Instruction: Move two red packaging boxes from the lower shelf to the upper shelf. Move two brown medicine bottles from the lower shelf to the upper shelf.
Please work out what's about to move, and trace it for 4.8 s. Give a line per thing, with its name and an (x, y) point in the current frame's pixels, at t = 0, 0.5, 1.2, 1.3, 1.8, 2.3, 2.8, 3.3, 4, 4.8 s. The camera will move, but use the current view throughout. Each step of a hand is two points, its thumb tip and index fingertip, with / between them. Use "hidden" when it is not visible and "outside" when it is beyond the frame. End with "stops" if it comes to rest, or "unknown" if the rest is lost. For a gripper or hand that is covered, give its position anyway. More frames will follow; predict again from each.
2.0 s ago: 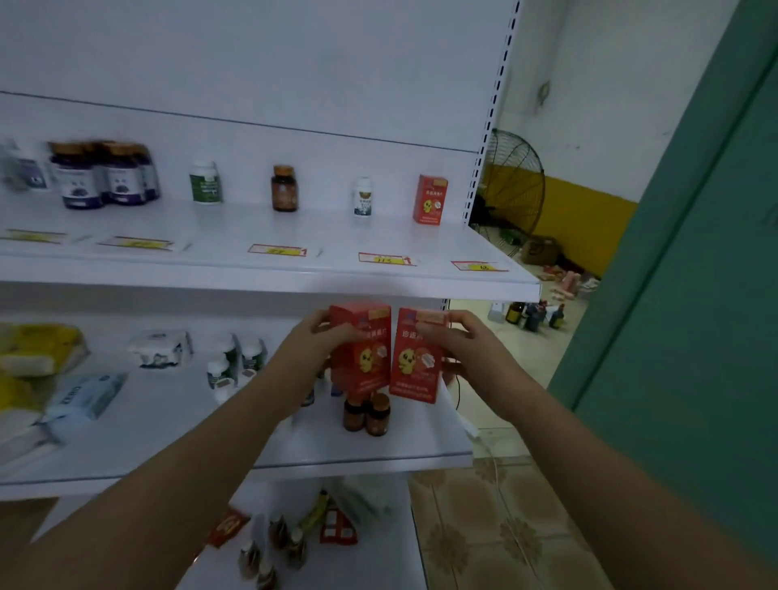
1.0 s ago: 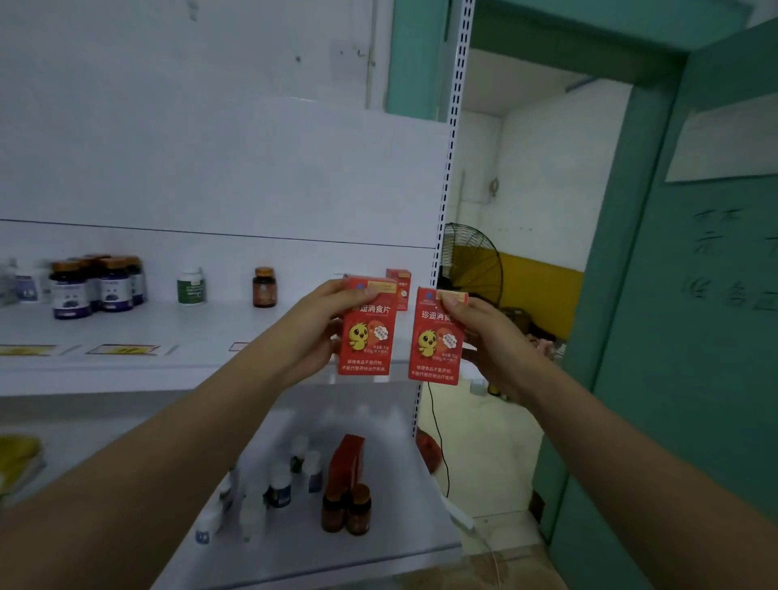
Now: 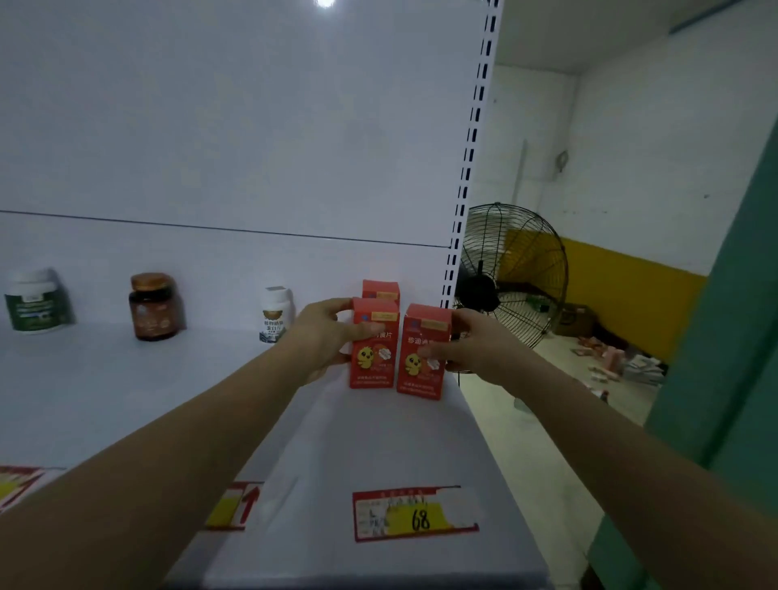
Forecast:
red box with yellow chick: (424, 352) (420, 329) (418, 322) (418, 321) (425, 322) stops
left hand: (383, 326)/(369, 301) (387, 322)/(369, 281) (389, 337)/(386, 313) (388, 338)/(385, 315) (360, 380)/(343, 363) (159, 519)/(169, 435) outside outside outside unknown
right hand: (417, 352)/(425, 325) (411, 329)/(415, 310) (414, 317)/(426, 299) (414, 318)/(426, 299) (419, 352)/(426, 344) (293, 506)/(336, 438) outside outside outside unknown

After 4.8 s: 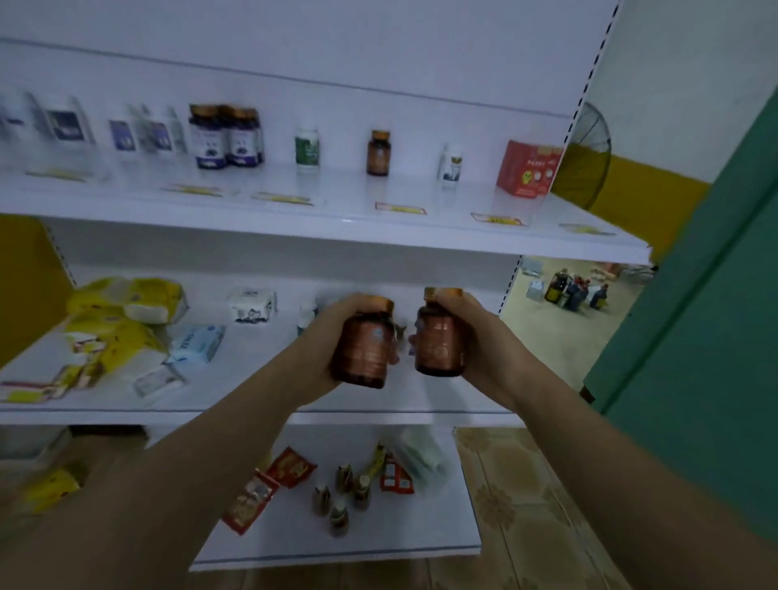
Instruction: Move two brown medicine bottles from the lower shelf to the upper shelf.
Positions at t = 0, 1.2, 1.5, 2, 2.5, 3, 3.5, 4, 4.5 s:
brown bottle with orange cap: (366, 343) (317, 158) (363, 151) (384, 147) (380, 158) stops
brown bottle with orange cap: (440, 333) (438, 162) (432, 153) (431, 153) (410, 160) (403, 155) stops
left hand: (390, 306)/(399, 319) (371, 165)/(367, 130) (392, 166)/(399, 118) (399, 157)/(389, 130) (388, 168)/(383, 147) (391, 168)/(386, 145) (391, 170)/(383, 159) (376, 180)/(360, 167) (345, 199)/(334, 177)
right hand: (429, 297)/(425, 303) (403, 93)/(399, 118) (418, 97)/(411, 109) (420, 134)/(422, 128) (404, 149)/(412, 145) (397, 146)/(411, 140) (397, 150)/(409, 152) (409, 158)/(417, 156) (398, 197)/(399, 182)

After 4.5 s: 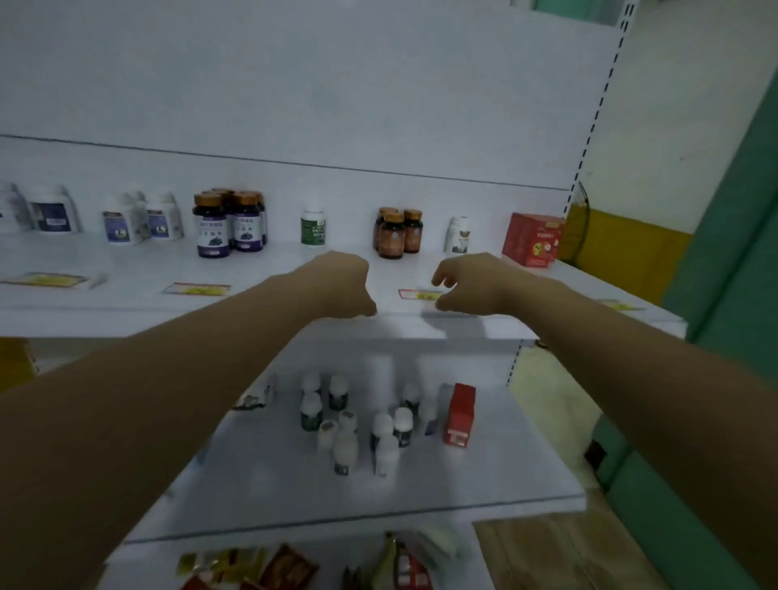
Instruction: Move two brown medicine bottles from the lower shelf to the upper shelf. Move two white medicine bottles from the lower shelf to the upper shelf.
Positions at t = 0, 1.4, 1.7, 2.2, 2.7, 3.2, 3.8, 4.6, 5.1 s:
white bottle with gold and teal label: (327, 435) (327, 435) (332, 435) (315, 413) (246, 435) outside outside outside outside
white bottle with gold and teal label: (348, 425) (348, 425) (343, 427) (343, 402) (295, 428) outside outside outside outside
left hand: (378, 300)/(360, 273) (320, 439)/(323, 409) (333, 438)/(334, 426) (323, 417)/(314, 398) (267, 408)/(263, 398) outside/(6, 429) outside outside outside
right hand: (435, 295)/(430, 275) (357, 419)/(347, 399) (343, 426)/(334, 410) (340, 386)/(345, 383) (283, 399)/(301, 400) outside outside outside outside

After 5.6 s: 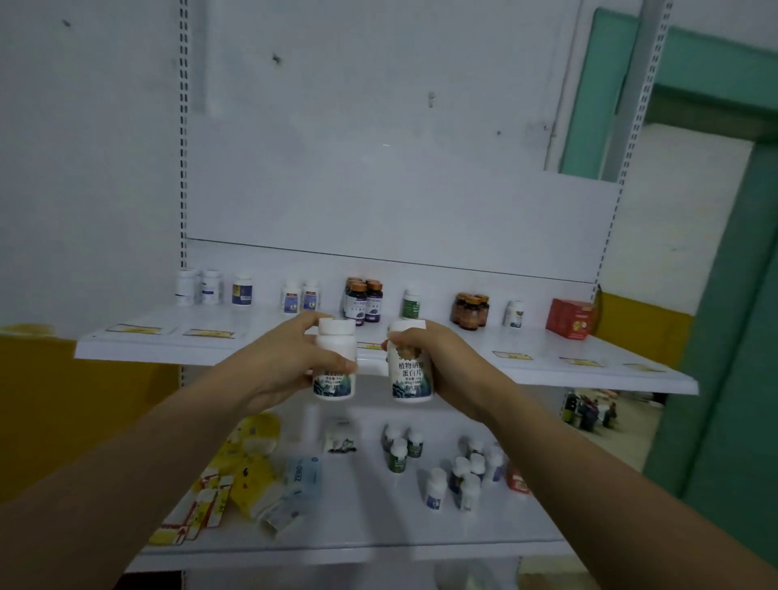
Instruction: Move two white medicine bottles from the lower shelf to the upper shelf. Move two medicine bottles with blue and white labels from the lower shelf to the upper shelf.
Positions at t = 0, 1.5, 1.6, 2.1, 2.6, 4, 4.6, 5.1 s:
white bottle with gold and teal label: (334, 359) (542, 318) (538, 319) (529, 318) (526, 317) stops
white bottle with gold and teal label: (410, 361) (570, 325) (565, 325) (544, 320) (531, 315) stops
left hand: (355, 369)/(353, 327) (552, 316)/(540, 308) (548, 317)/(536, 309) (535, 318)/(529, 298) (536, 317)/(519, 297) (579, 378)/(556, 361) (486, 475)/(473, 461) (465, 459)/(454, 445)
right hand: (384, 338)/(388, 335) (568, 320)/(561, 311) (564, 321)/(557, 312) (541, 315)/(545, 312) (530, 310)/(533, 307) (609, 368)/(597, 360) (543, 461)/(530, 450) (501, 461)/(486, 448)

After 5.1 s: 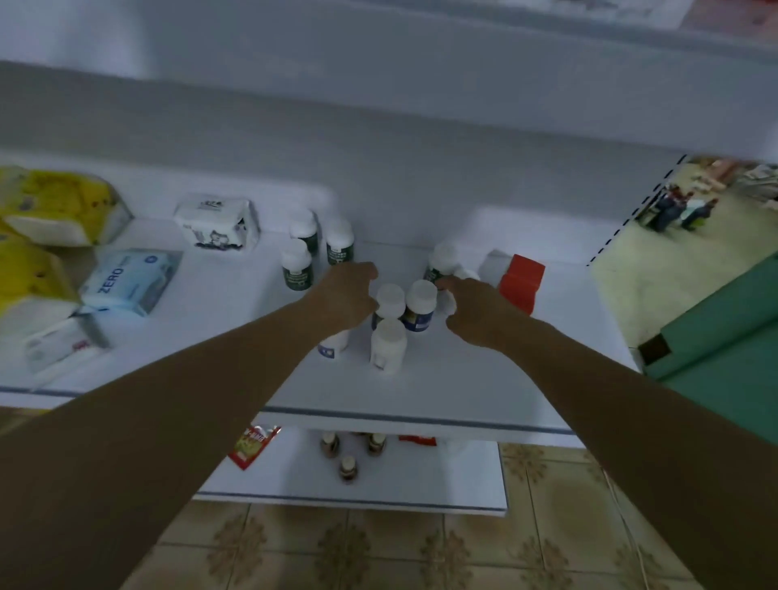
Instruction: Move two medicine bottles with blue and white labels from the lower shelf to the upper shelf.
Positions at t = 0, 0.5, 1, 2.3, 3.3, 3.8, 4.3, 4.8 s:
white bottle with dark blue label: (388, 304) (391, 302) (350, 282) hidden outside outside outside outside
white bottle with dark blue label: (419, 305) (420, 305) (416, 274) hidden outside outside outside outside
left hand: (377, 298)/(372, 267) (398, 315)/(387, 290) (373, 259)/(367, 249) unknown
right hand: (452, 308)/(438, 277) (423, 304)/(422, 277) (412, 259)/(414, 238) unknown

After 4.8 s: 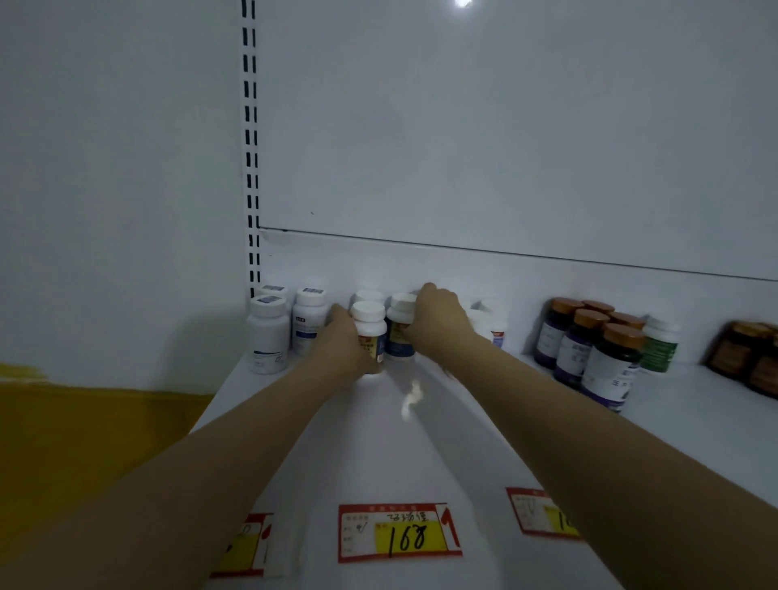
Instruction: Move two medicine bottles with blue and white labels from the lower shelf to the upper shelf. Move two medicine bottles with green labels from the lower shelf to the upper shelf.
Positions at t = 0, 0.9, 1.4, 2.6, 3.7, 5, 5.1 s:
white bottle with green label: (609, 585) (609, 585) (609, 585) (613, 584) outside hidden hidden
white bottle with green label: (618, 548) (618, 548) (618, 548) (620, 549) outside hidden hidden
left hand: (381, 361)/(353, 332) outside/(499, 476) outside outside/(606, 552) outside unknown
right hand: (411, 326)/(424, 301) outside/(653, 508) outside (658, 577)/(632, 525) outside unknown

